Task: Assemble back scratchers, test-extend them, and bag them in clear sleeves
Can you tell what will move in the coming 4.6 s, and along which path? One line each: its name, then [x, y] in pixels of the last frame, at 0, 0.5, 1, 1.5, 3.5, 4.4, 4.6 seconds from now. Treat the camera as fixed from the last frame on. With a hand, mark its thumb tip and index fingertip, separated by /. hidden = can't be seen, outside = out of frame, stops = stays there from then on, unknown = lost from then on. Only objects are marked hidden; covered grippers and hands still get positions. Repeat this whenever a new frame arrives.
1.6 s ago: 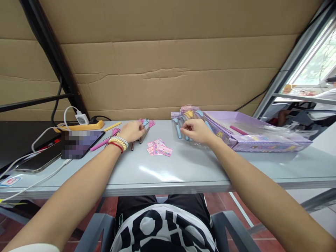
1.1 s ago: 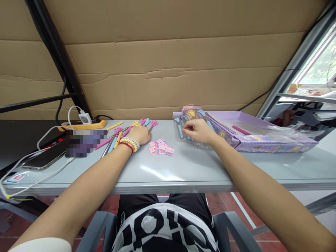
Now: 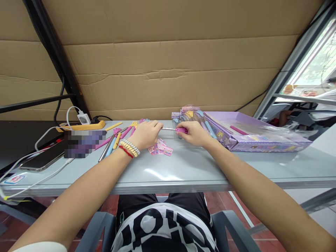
pink-claw telescopic back scratcher: [171, 130] [170, 135] [169, 126] [173, 129] [180, 114] [183, 114] [183, 115]
left hand: [160, 130]/[160, 130] [168, 138]/[165, 136] [169, 129]/[165, 133] [171, 131]/[167, 135] [103, 109]/[105, 118] stops
right hand: [177, 133]/[176, 132] [171, 138]/[171, 136] [172, 128]/[175, 131] [171, 127]/[176, 137] [256, 105]/[255, 106] [264, 106]/[253, 104] [262, 107]/[254, 104]

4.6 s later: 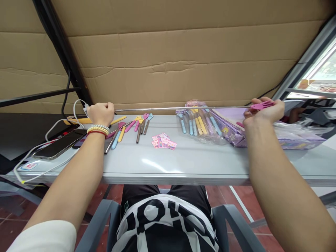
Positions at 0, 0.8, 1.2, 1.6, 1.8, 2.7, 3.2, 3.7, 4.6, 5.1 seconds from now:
pink-claw telescopic back scratcher: [189, 109] [174, 121] [175, 121] [177, 117] [185, 122] [196, 114] [195, 116] [197, 114] stops
pink handle grip: [130, 126] [130, 126] [130, 126] [130, 126] [130, 126] hidden hidden [155, 120] stops
left hand: [108, 104]/[109, 110] [168, 120]/[157, 129] [162, 125]/[160, 126] [163, 123]/[154, 129] [169, 127]/[160, 132] [136, 124]/[128, 125] [137, 124]/[130, 125] [148, 122]/[148, 123] [151, 121]/[153, 123] [157, 120]/[150, 125]
right hand: [273, 102]/[264, 99] [178, 118]/[182, 117] [181, 120]/[184, 118] [186, 117]/[187, 116] [178, 127]/[174, 124] [186, 118]/[185, 122] [185, 122]/[185, 123] [191, 110]/[186, 113] [202, 104]/[190, 110] [200, 108]/[189, 112]

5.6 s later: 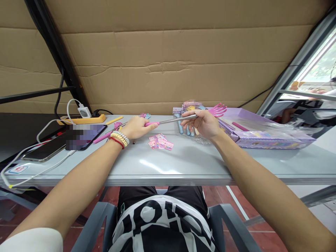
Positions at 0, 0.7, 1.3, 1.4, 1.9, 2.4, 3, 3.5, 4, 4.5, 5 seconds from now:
pink-claw telescopic back scratcher: [190, 117] [185, 121] [170, 115] [169, 119] [170, 123] [172, 123] [171, 128] [172, 131] stops
pink handle grip: [150, 125] [150, 126] [141, 118] [142, 119] [147, 122] [151, 123] [153, 127] [159, 129] [161, 130] [159, 132] [159, 133]
left hand: [157, 124]/[143, 129] [160, 126]/[144, 129] [150, 119]/[137, 125] [150, 120]/[137, 125] [155, 124]/[141, 128] [158, 125]/[149, 128] [154, 130]/[151, 130] [161, 132]/[156, 133] [164, 132]/[159, 134] [163, 133]/[156, 137] [163, 135]/[157, 139]
right hand: [194, 113]/[183, 116] [186, 116]/[175, 120] [193, 109]/[185, 114] [184, 118]/[182, 120] [181, 125]/[180, 125] [181, 124]/[182, 125] [180, 133]/[182, 136] [176, 133]/[177, 137] [175, 132]/[175, 134] [176, 132]/[176, 131] [177, 133]/[177, 134]

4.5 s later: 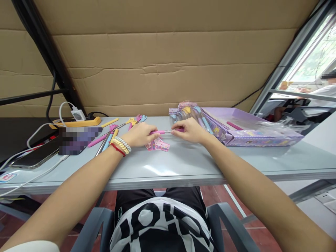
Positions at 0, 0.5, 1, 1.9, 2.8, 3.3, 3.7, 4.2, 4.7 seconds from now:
pink-claw telescopic back scratcher: [168, 132] [168, 133] [167, 134] [167, 133] [160, 127] [159, 129] [158, 129] [161, 133] [160, 134]
pink handle grip: [155, 133] [155, 134] [155, 135] [154, 133] [147, 126] [148, 127] [146, 129] [148, 133] [145, 134]
left hand: [159, 134]/[153, 138] [160, 136]/[153, 140] [160, 136]/[155, 140] [158, 134]/[157, 135] [151, 128]/[151, 129] [151, 129]/[151, 129] [151, 131]/[145, 133] [147, 134]/[146, 135] [147, 133]/[143, 135]

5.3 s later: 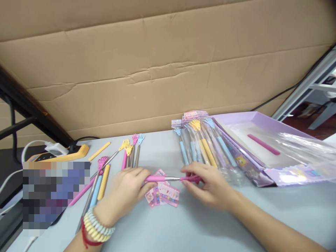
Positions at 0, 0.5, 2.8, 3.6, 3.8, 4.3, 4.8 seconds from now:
pink-claw telescopic back scratcher: [172, 178] [177, 174] [154, 153] [140, 142] [140, 144] [179, 153] [181, 166]
pink handle grip: [153, 178] [161, 176] [144, 160] [132, 155] [133, 157] [170, 169] [185, 183]
clear plastic sleeve: hidden hidden hidden [154, 160] [153, 163] [160, 167] [162, 164]
left hand: [154, 181]/[148, 183] [156, 180]/[157, 178] [144, 162]/[146, 161] [134, 154]/[135, 150] [137, 156]/[138, 153] [155, 173]/[158, 166] [156, 176]/[158, 162]
right hand: [186, 181]/[181, 174] [189, 171]/[188, 165] [299, 118]/[306, 122] [166, 173]/[161, 172] [164, 174]/[153, 163] [174, 160]/[174, 154] [180, 189]/[181, 175]

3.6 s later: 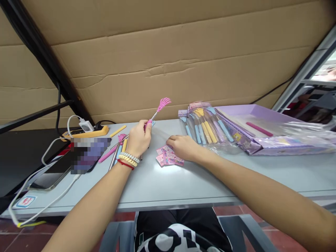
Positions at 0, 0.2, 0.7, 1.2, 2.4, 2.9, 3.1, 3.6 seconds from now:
pink-claw telescopic back scratcher: [154, 115] [155, 117] [185, 127] [187, 138] [181, 132] [179, 132] [179, 133] [176, 139]
pink handle grip: [148, 126] [148, 127] [178, 139] [190, 150] [175, 149] [173, 151] [173, 152] [174, 161]
clear plastic sleeve: [164, 136] [163, 135] [170, 136] [171, 136] [164, 129] [160, 122] [163, 123] [157, 133]
left hand: [150, 123]/[150, 124] [152, 125]/[152, 127] [166, 138]/[168, 137] [166, 144]/[167, 138] [165, 138]/[163, 121] [154, 128]/[149, 116] [163, 129]/[165, 130] [169, 134]/[167, 142]
right hand: [173, 145]/[169, 147] [172, 143]/[164, 136] [181, 133]/[181, 128] [185, 155]/[186, 144] [179, 136]/[174, 139] [178, 136]/[173, 140] [177, 137]/[173, 141] [174, 143]/[170, 148]

